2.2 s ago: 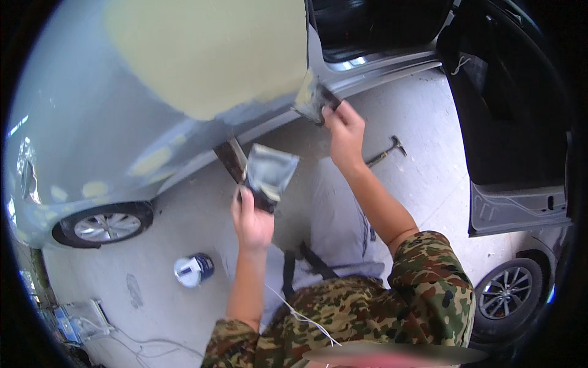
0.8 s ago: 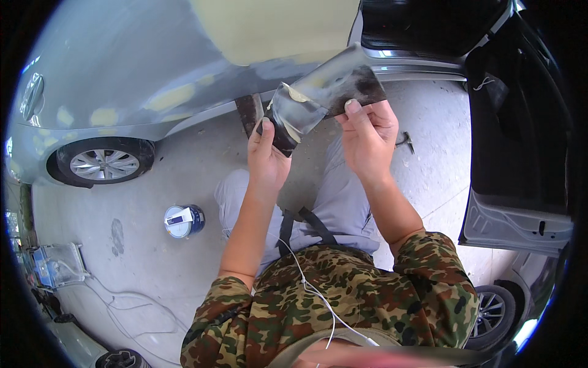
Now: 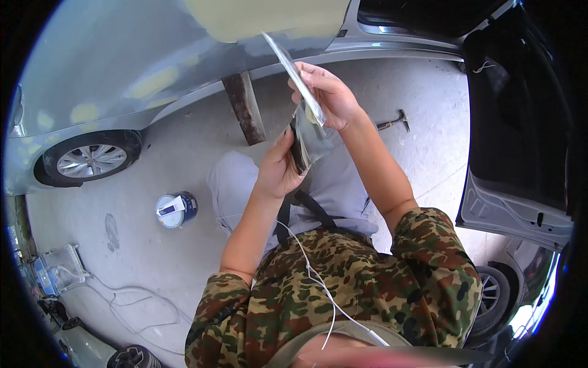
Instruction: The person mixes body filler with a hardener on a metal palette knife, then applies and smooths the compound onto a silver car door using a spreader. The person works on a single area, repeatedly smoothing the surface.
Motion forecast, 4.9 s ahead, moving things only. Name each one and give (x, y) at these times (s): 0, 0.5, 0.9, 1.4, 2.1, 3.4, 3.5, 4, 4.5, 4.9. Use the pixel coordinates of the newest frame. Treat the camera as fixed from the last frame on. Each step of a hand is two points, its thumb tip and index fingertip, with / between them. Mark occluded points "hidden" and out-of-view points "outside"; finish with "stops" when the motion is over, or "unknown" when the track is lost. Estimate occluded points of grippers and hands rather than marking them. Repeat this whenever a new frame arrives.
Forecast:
small metal putty knife with black grip: (309, 140) (273, 105) (284, 97) (258, 96) (255, 134) (261, 144) (260, 145) (269, 127) (308, 76) (353, 38)
wide dark metal spreader: (294, 78) (331, 96) (313, 74) (333, 61) (355, 27) (340, 30) (337, 36) (364, 45) (391, 16) (397, 9)
left hand: (282, 129)/(300, 121) (245, 119)/(259, 101) (268, 112)/(273, 94) (245, 110)/(245, 96) (246, 139)/(245, 133) (251, 148)/(250, 143) (251, 149)/(250, 144) (256, 132)/(258, 124) (282, 82)/(294, 67) (330, 35)/(338, 20)
right hand: (306, 72)/(294, 75) (344, 89)/(335, 80) (330, 93)/(325, 79) (341, 76)/(335, 63) (337, 39)/(336, 32) (325, 43)/(322, 38) (322, 49)/(319, 44) (356, 59)/(352, 52) (397, 40)/(400, 24) (409, 18)/(405, 1)

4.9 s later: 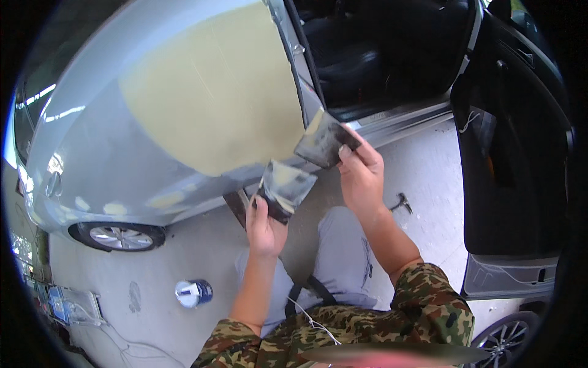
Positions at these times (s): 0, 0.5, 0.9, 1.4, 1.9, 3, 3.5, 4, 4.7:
small metal putty knife with black grip: (284, 190) (277, 183) (282, 173) (259, 188) (260, 192) (277, 187) (292, 188) (248, 229) (238, 277)
wide dark metal spreader: (326, 141) (312, 175) (306, 167) (322, 81) (314, 68) (309, 131) (322, 186) (261, 199) (229, 236)
left hand: (258, 199)/(271, 173) (251, 192)/(264, 174) (267, 193)/(268, 175) (246, 199)/(250, 189) (249, 205)/(253, 195) (259, 194)/(268, 180) (267, 193)/(282, 181) (231, 237)/(241, 221) (227, 268)/(232, 266)
right hand: (340, 148)/(337, 124) (321, 178)/(305, 166) (322, 178)/(311, 161) (305, 106)/(298, 96) (298, 89)/(291, 81) (320, 147)/(312, 136) (330, 190)/(316, 177) (280, 205)/(275, 188) (229, 230)/(226, 232)

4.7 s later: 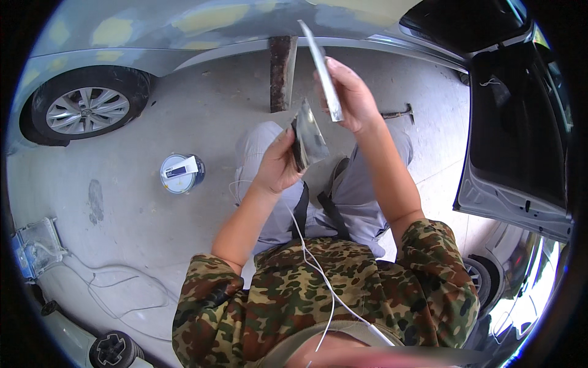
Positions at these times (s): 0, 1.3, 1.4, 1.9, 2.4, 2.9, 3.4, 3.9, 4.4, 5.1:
small metal putty knife with black grip: (308, 137) (272, 102) (258, 109) (204, 160) (189, 162) (177, 161) (177, 167) (177, 167) (177, 167) hidden
wide dark metal spreader: (321, 71) (341, 103) (339, 100) (302, 88) (284, 103) (251, 110) (197, 163) (188, 175) (133, 180) (133, 180)
left hand: (278, 127)/(295, 121) (240, 116)/(254, 103) (228, 126)/(239, 111) (194, 178)/(194, 171) (188, 172)/(187, 172) (180, 170)/(179, 172) (178, 186)/(181, 188) (184, 197)/(185, 197) (191, 180)/(194, 180) (245, 111)/(249, 107)
right hand: (329, 61)/(317, 65) (351, 101)/(351, 102) (350, 94)/(352, 101) (313, 82)/(314, 90) (290, 97)/(288, 101) (250, 106)/(249, 110) (197, 159)/(197, 158) (198, 162)/(203, 156) (348, 71)/(338, 80) outside

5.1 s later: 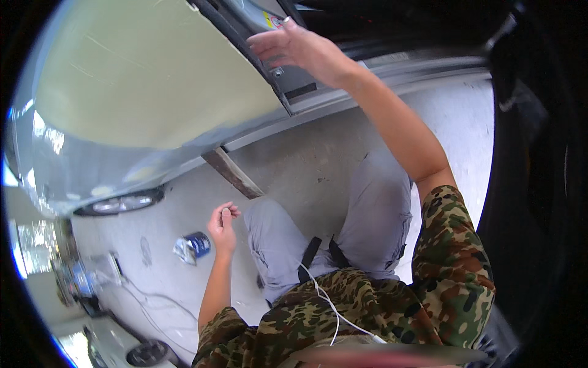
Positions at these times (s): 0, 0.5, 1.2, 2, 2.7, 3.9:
left hand: (222, 214)/(226, 208) (214, 298)/(220, 290) (217, 268)/(227, 260) (219, 276)/(230, 269) (233, 259)/(244, 257) (247, 262)/(261, 260)
right hand: (281, 25)/(244, 48) (132, 166)/(158, 188) (134, 179)/(147, 191) (153, 168)/(158, 180) (178, 188)/(187, 208) (173, 191)/(186, 198)

